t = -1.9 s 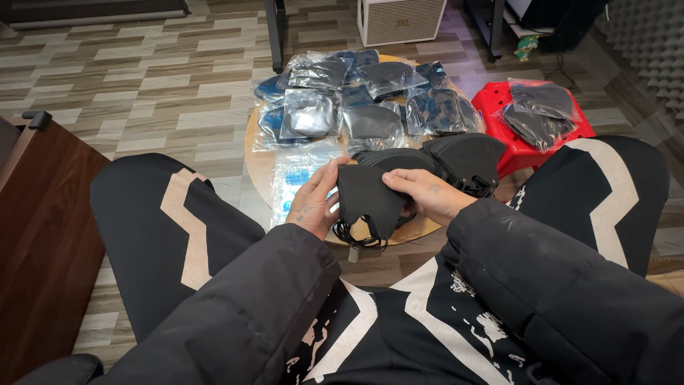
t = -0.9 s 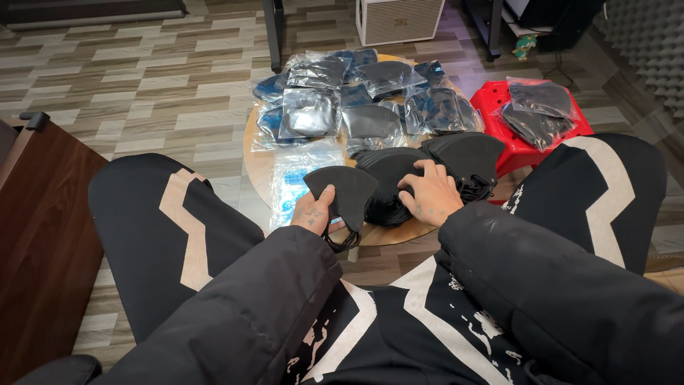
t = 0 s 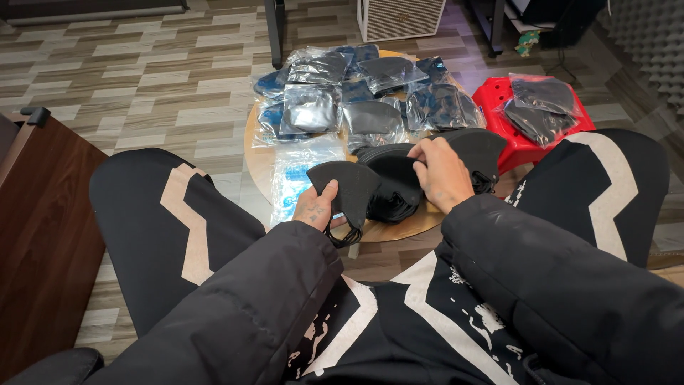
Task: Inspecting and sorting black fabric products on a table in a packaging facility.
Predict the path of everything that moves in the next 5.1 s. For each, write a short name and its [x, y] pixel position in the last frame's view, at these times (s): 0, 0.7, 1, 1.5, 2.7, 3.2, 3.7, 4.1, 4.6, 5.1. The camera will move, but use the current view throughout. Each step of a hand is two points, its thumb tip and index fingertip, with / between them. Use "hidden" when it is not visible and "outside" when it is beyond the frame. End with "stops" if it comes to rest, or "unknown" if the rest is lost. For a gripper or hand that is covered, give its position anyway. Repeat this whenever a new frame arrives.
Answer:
stack of black face masks: [346, 187] [344, 190] [356, 196] [370, 196] [350, 186] [348, 185] [348, 186] [348, 185] [345, 184] [363, 192]
black face mask: [395, 168] [369, 197] [374, 193] hidden hidden hidden hidden hidden hidden hidden
black face mask: hidden hidden hidden hidden [392, 160] [392, 160] [396, 165] [404, 163] [367, 195] [373, 188]
left hand: [338, 180]/[328, 183] [342, 179]/[334, 176] [358, 178]/[356, 178] [366, 163]/[358, 176] [342, 179]/[334, 183] [337, 180]/[326, 181] [337, 181]/[326, 182] [336, 180]/[327, 182] [345, 176]/[338, 173] [357, 167]/[357, 173]
right hand: [417, 166]/[415, 157] [393, 179]/[389, 173] [391, 174]/[396, 174] [388, 170]/[387, 176] [397, 172]/[394, 175] [405, 191]/[404, 182] [417, 169]/[417, 157] [431, 149]/[429, 145] [395, 181]/[392, 175] [392, 175]/[394, 176]

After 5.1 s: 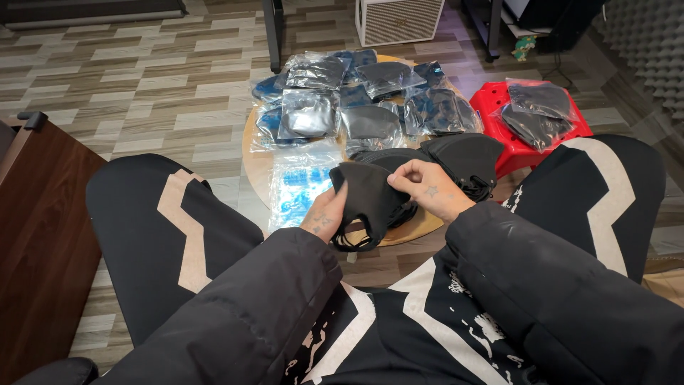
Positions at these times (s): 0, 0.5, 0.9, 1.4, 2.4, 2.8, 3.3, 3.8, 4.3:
stack of black face masks: [361, 197] [369, 197] [371, 199] [362, 198] [345, 194] [343, 192] [344, 193] [363, 200] [368, 196]
black face mask: hidden hidden hidden [389, 159] [391, 171] [404, 163] [364, 199] [368, 195] hidden
left hand: [355, 173]/[355, 179] [338, 162]/[351, 165] [333, 164]/[349, 158] [356, 182]/[353, 188] [339, 184]/[326, 186] [337, 182]/[325, 185] [346, 180]/[335, 179] [344, 151]/[349, 175] [331, 157]/[345, 152]
right hand: [390, 180]/[392, 181] [386, 173]/[383, 188] [384, 172]/[380, 190] [385, 176]/[383, 185] [414, 172]/[416, 160] [433, 150]/[432, 146] [386, 181]/[387, 177] [389, 180]/[391, 179] [386, 174]/[380, 185]

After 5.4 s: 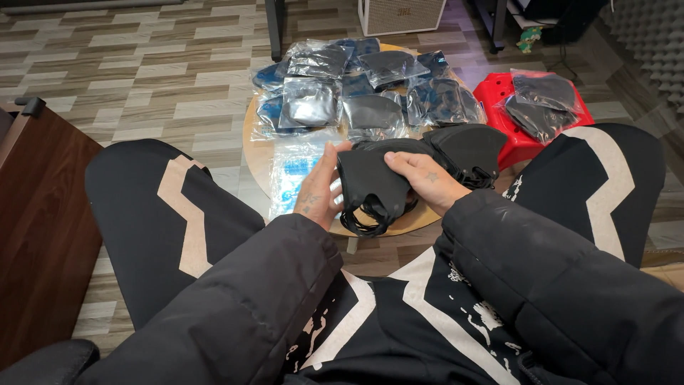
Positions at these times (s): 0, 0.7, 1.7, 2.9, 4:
stack of black face masks: [372, 184] [345, 177] [345, 178] [362, 190] [374, 181]
black face mask: hidden [391, 162] [408, 150] [371, 186] hidden
left hand: [331, 145]/[348, 145] [336, 171]/[320, 173] [335, 172]/[323, 173] [347, 145]/[356, 162] [332, 146]/[351, 145]
right hand: [386, 157]/[380, 170] [406, 179]/[406, 174] [439, 140]/[437, 133] [395, 177]/[396, 179] [387, 153]/[383, 170]

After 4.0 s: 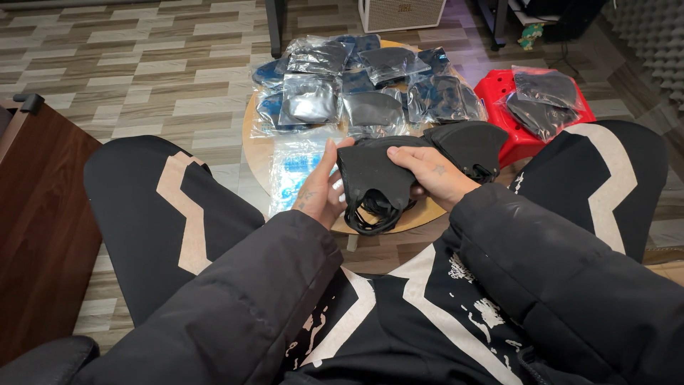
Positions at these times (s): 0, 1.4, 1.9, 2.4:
stack of black face masks: [374, 179] [348, 180] [345, 177] [355, 187]
black face mask: hidden [395, 160] [411, 164] [371, 185]
left hand: [332, 143]/[352, 142] [339, 175]/[327, 173] [339, 171]/[328, 169] [354, 174]/[354, 166]
right hand: [388, 150]/[384, 167] [420, 158]/[421, 147] [435, 142]/[433, 140] [388, 164]/[395, 168]

